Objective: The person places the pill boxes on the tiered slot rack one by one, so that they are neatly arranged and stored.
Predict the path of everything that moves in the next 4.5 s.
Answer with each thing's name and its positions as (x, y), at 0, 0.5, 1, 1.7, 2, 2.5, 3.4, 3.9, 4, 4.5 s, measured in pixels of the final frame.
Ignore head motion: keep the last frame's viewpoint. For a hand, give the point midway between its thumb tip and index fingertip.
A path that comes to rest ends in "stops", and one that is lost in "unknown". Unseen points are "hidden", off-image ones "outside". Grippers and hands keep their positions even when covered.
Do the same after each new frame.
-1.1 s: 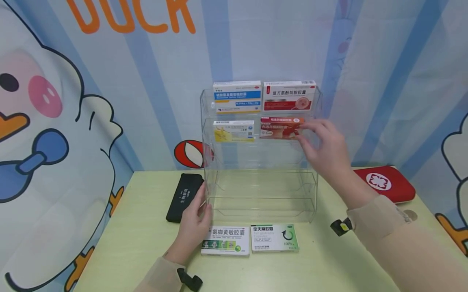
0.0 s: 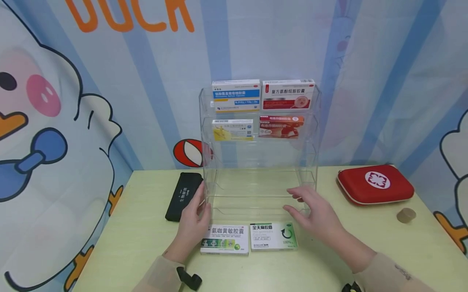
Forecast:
white medicine box with green ring logo: (273, 236) (273, 236) (273, 236) (275, 243) (276, 243) (272, 222) (251, 158) (242, 149) (240, 150) (235, 156)
right hand: (282, 195) (277, 218) (279, 228) (281, 231) (282, 229) (283, 215) (265, 156) (254, 147) (253, 148) (248, 152)

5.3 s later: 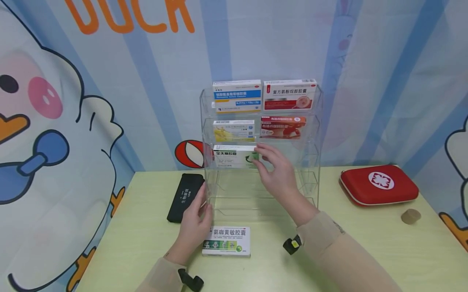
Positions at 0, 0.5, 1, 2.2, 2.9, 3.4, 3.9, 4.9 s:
white medicine box with green picture strip: (226, 242) (226, 242) (226, 242) (226, 242) (228, 242) (237, 237) (248, 226) (280, 157)
right hand: (252, 155) (256, 168) (251, 190) (239, 227) (240, 229) (247, 223) (260, 215) (295, 156)

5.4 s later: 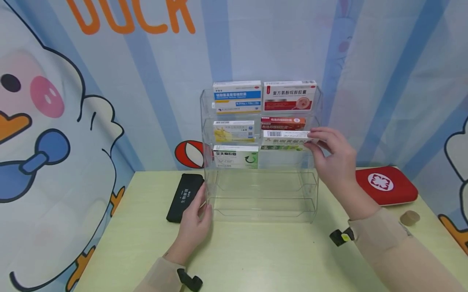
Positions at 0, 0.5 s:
white medicine box with green picture strip: (286, 141) (285, 152)

